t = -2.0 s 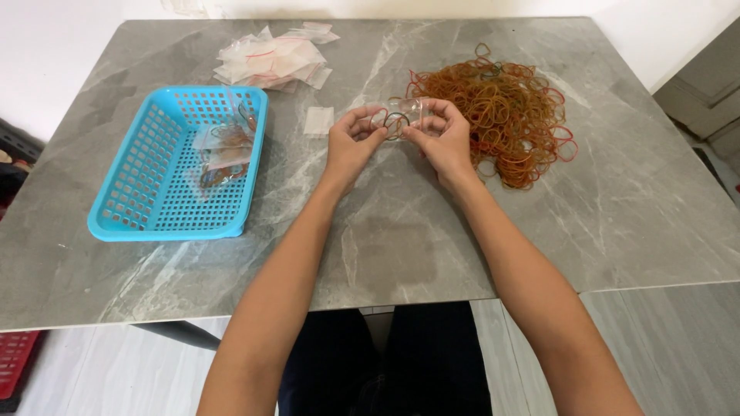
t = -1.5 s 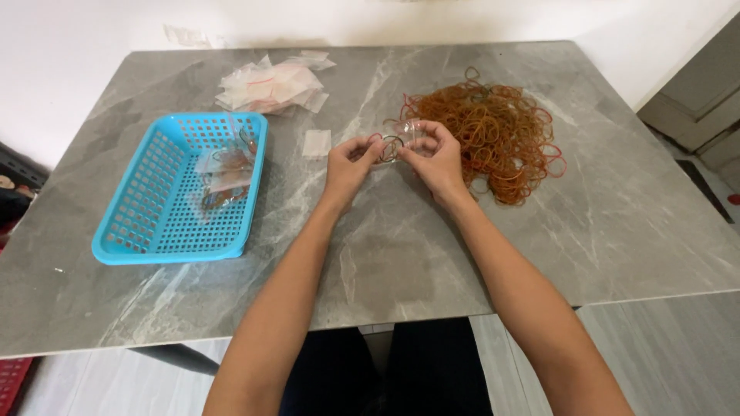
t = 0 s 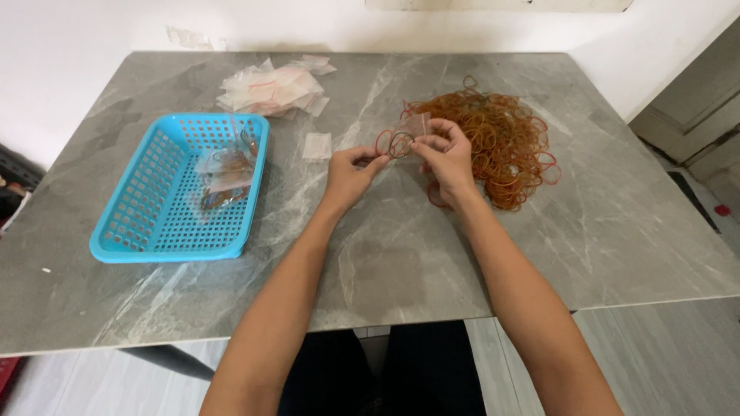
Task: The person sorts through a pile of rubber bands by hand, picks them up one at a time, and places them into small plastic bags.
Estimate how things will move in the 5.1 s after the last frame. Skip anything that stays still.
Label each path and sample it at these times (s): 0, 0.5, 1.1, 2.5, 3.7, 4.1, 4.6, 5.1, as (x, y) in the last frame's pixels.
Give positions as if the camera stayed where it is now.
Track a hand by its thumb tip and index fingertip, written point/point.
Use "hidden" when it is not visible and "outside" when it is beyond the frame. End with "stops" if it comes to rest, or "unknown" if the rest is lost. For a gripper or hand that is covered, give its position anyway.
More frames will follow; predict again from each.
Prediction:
small clear zip bag with several rubber bands: (400, 141) (401, 139) (400, 141) (386, 156) (381, 150) (379, 150) (387, 157) (396, 163)
reddish-orange rubber band: hidden hidden hidden hidden (438, 153) (411, 129) (406, 149) (407, 145)
left hand: (389, 157)/(385, 154) (388, 154)/(385, 153) (382, 147)/(379, 143) (392, 175)/(389, 128) (395, 162)/(381, 131) (396, 163)/(377, 129) (400, 170)/(390, 134) (408, 177)/(405, 140)
right hand: (412, 143)/(430, 124) (413, 143)/(433, 121) (412, 145)/(429, 123) (386, 160)/(395, 147) (434, 157)/(433, 156) (425, 125)/(423, 124) (409, 149)/(409, 145) (407, 155)/(408, 126)

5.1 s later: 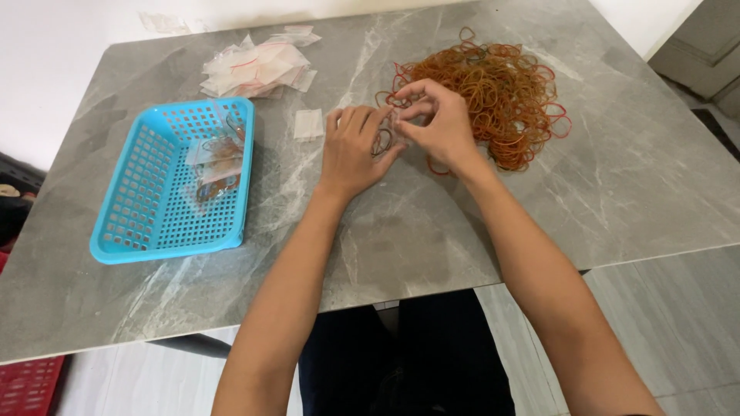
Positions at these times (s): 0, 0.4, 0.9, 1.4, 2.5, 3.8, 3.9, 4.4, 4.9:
small clear zip bag with several rubber bands: (385, 136) (388, 133) (378, 129) (376, 127) (379, 125) (376, 140) (374, 140) (365, 131) (371, 136)
reddish-orange rubber band: (394, 114) (392, 110) (390, 103) (391, 96) (386, 103) hidden hidden hidden hidden
left hand: (400, 149)/(392, 110) (400, 148)/(392, 111) (396, 133)/(378, 104) (401, 132)/(379, 103) (400, 131)/(382, 106) (398, 138)/(385, 119) (394, 136)/(381, 121) (386, 129)/(372, 115) (397, 138)/(384, 113)
right hand: (396, 126)/(393, 93) (393, 110)/(371, 92) (396, 101)/(392, 82) (398, 108)/(387, 76) (399, 101)/(393, 72) (367, 157)/(356, 113) (364, 157)/(353, 113) (390, 135)/(365, 112) (384, 136)/(366, 104)

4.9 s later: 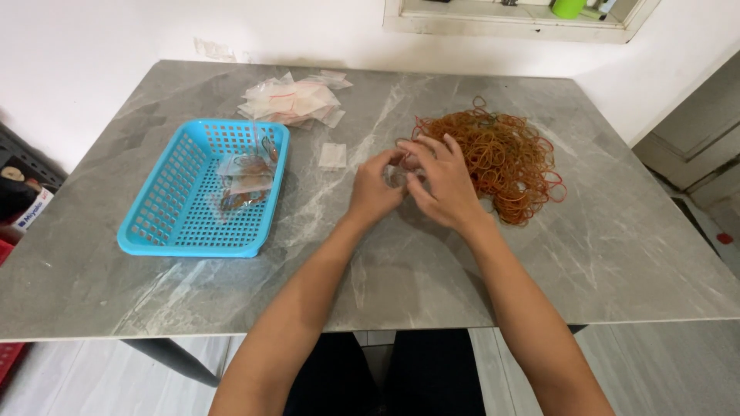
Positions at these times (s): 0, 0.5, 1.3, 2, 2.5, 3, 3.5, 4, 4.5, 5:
small clear zip bag with several rubber bands: (397, 173) (405, 175) (404, 171) (409, 172) (431, 168) (432, 171) (426, 190) (428, 204) (421, 195) (408, 186)
left hand: (418, 179)/(410, 155) (425, 186)/(414, 155) (418, 182)/(407, 151) (411, 181)/(405, 153) (423, 174)/(414, 152) (419, 170)/(412, 162) (406, 165)/(405, 162) (408, 172)/(403, 169) (402, 165)/(400, 164) (386, 157)/(384, 155)
right hand: (409, 175)/(398, 145) (426, 155)/(426, 142) (423, 173)/(408, 172) (407, 178)/(404, 169) (432, 156)/(444, 128) (424, 154)/(427, 146) (417, 165)/(417, 160) (409, 175)/(410, 170) (408, 169)/(409, 167) (419, 167)/(420, 167)

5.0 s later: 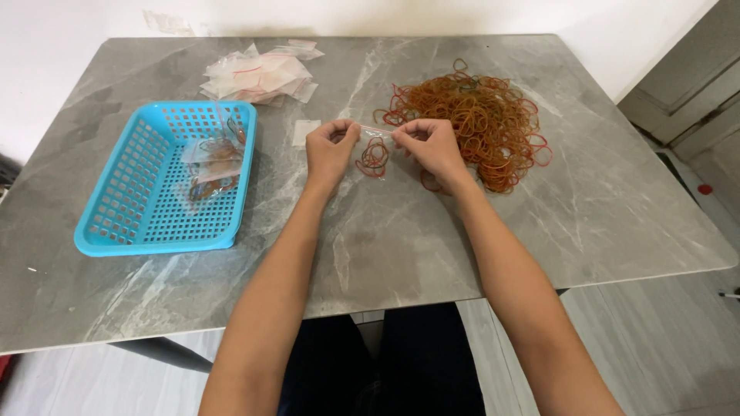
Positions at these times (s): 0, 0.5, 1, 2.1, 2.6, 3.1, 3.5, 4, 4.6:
small clear zip bag with several rubber bands: (373, 154) (387, 138) (387, 160) (389, 128) (207, 173) stops
small clear zip bag: (305, 132) (305, 132) (305, 132) (305, 132) (305, 132) (335, 141) (365, 144) (371, 147) (379, 139)
left hand: (359, 127)/(358, 125) (385, 143)/(379, 136) (384, 155)/(388, 147) (367, 132)/(348, 120) (317, 113)/(248, 94) (332, 153)/(331, 141) (384, 142)/(375, 134) (352, 127)/(354, 128) (362, 126)/(345, 117)
right hand: (393, 135)/(395, 135) (406, 124)/(404, 126) (386, 146)/(388, 135) (419, 120)/(413, 125) (415, 123)/(409, 129) (407, 128)/(402, 133) (374, 146)/(382, 132) (387, 148)/(390, 135) (384, 143)/(390, 143)

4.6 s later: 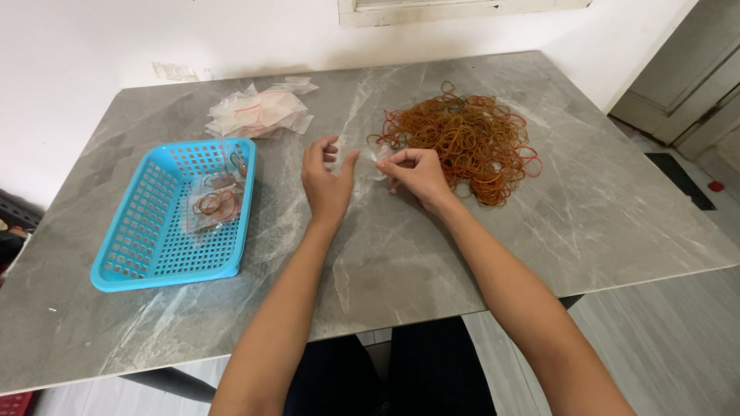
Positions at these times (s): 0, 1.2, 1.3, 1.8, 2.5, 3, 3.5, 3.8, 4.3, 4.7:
left hand: (355, 151)/(338, 143) (375, 172)/(376, 153) (374, 178)/(377, 154) (371, 178)/(373, 166) (363, 174)/(362, 152) (363, 172)/(366, 155) (377, 174)/(381, 175) (372, 164)/(371, 159) (368, 170)/(369, 158) (365, 174)/(370, 160)
right hand: (377, 165)/(383, 165) (381, 170)/(384, 166) (382, 172)/(386, 168) (377, 181)/(375, 171) (388, 166)/(391, 156) (381, 168)/(383, 165) (384, 159)/(391, 161) (379, 160)/(390, 166) (376, 170)/(390, 181) (388, 167)/(398, 178)

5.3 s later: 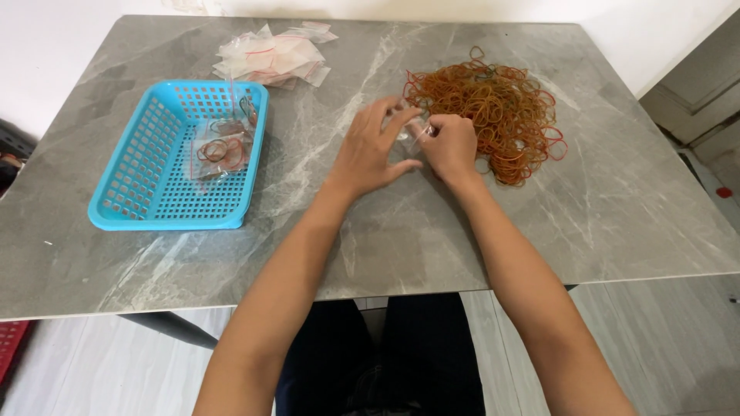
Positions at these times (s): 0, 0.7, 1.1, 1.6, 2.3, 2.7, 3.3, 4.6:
small clear zip bag: (410, 128) (401, 134) (399, 135) (387, 123) (389, 122) (391, 122) (395, 126) (392, 121)
red rubber band: hidden (442, 171) (442, 171) (441, 156) (440, 134) (434, 114) (411, 117) (386, 126)
left hand: (419, 163)/(421, 109) (410, 155)/(408, 110) (415, 163)/(410, 107) (404, 136)/(384, 95) (403, 133)/(382, 94) (408, 136)/(385, 95) (415, 140)/(395, 96) (411, 132)/(388, 90)
right hand: (415, 128)/(426, 141) (411, 132)/(409, 137) (414, 139)/(409, 142) (424, 175)/(434, 175) (424, 142)/(427, 141) (437, 105)/(435, 92) (422, 115)/(421, 104) (430, 170)/(425, 149)

